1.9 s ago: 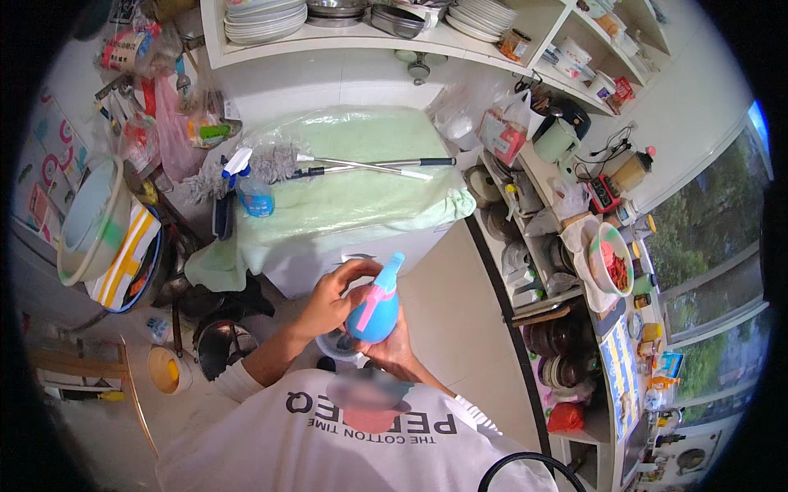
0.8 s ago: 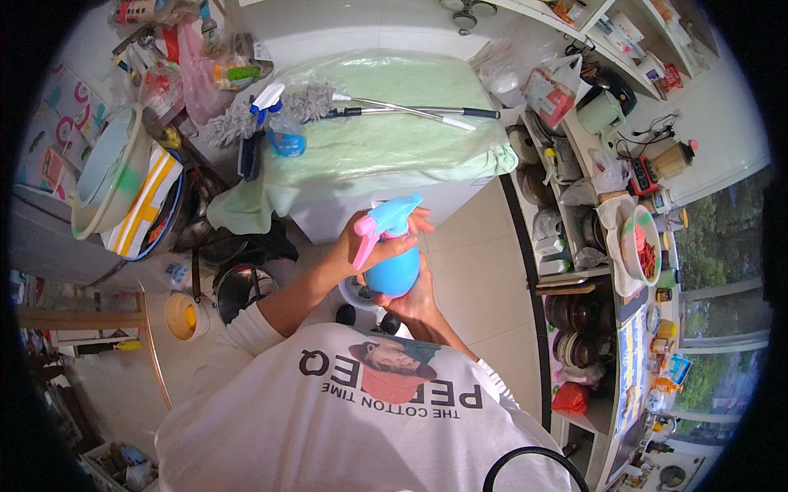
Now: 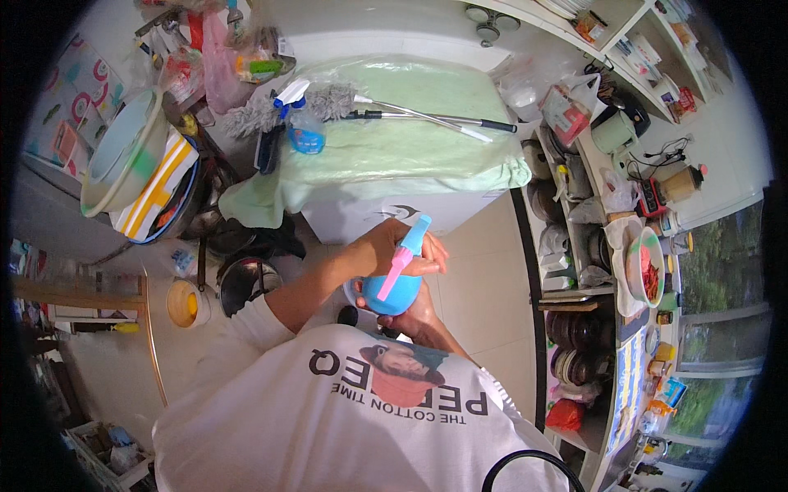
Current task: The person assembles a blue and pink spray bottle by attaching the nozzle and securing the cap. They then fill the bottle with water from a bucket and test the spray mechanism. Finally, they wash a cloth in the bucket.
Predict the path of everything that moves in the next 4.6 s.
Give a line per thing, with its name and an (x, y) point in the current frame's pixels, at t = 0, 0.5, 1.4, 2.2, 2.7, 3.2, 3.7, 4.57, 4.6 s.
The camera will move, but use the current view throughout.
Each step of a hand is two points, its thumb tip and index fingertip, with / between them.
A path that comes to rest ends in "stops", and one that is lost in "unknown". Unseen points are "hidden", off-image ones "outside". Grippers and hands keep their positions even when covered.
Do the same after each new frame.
blue and pink spray bottle: (394, 277) (419, 246) (402, 280) (402, 251) (377, 230) (356, 129) (355, 132) hidden hidden
left hand: (428, 270)/(434, 264) (400, 246)/(396, 213) (422, 274)/(431, 266) (408, 244)/(408, 223) (384, 219)/(377, 208) (356, 124)/(351, 113) (350, 122)/(341, 111) (352, 269)/(360, 280) (351, 270)/(359, 281)
right hand: (412, 256)/(372, 269) (439, 248)/(402, 247) (420, 263)/(387, 270) (414, 242)/(386, 244) (417, 251)/(386, 257) (419, 278)/(397, 281) (408, 290)/(390, 294) (386, 305)/(384, 306) (383, 304)/(381, 304)

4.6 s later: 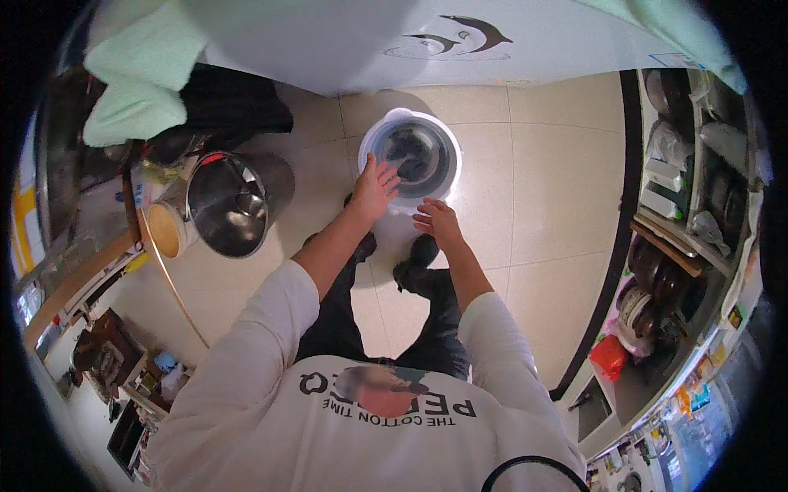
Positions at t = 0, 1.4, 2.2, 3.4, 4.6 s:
blue-grey cloth: (410, 156) (406, 164) (396, 164) stops
left hand: (368, 151)/(386, 163) (402, 133)/(414, 142) (398, 133)/(405, 144) (394, 131)/(402, 141) (399, 131)/(399, 138)
right hand: (427, 203)/(424, 200) (407, 139)/(410, 143) (399, 150)/(393, 161) (397, 150)/(394, 160) (393, 161)/(395, 160)

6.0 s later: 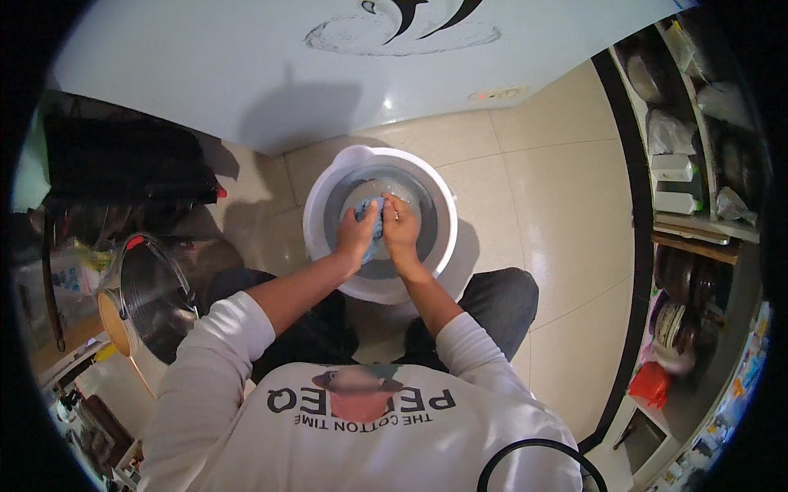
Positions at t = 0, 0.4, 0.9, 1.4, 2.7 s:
left hand: (374, 203)/(362, 208) (360, 192)/(372, 205) (384, 210)/(371, 215) (387, 218)/(375, 217) (375, 198)/(369, 208)
right hand: (387, 204)/(385, 195) (366, 240)/(367, 196) (368, 244)/(377, 225) (365, 236)/(371, 230) (369, 225)/(383, 189)

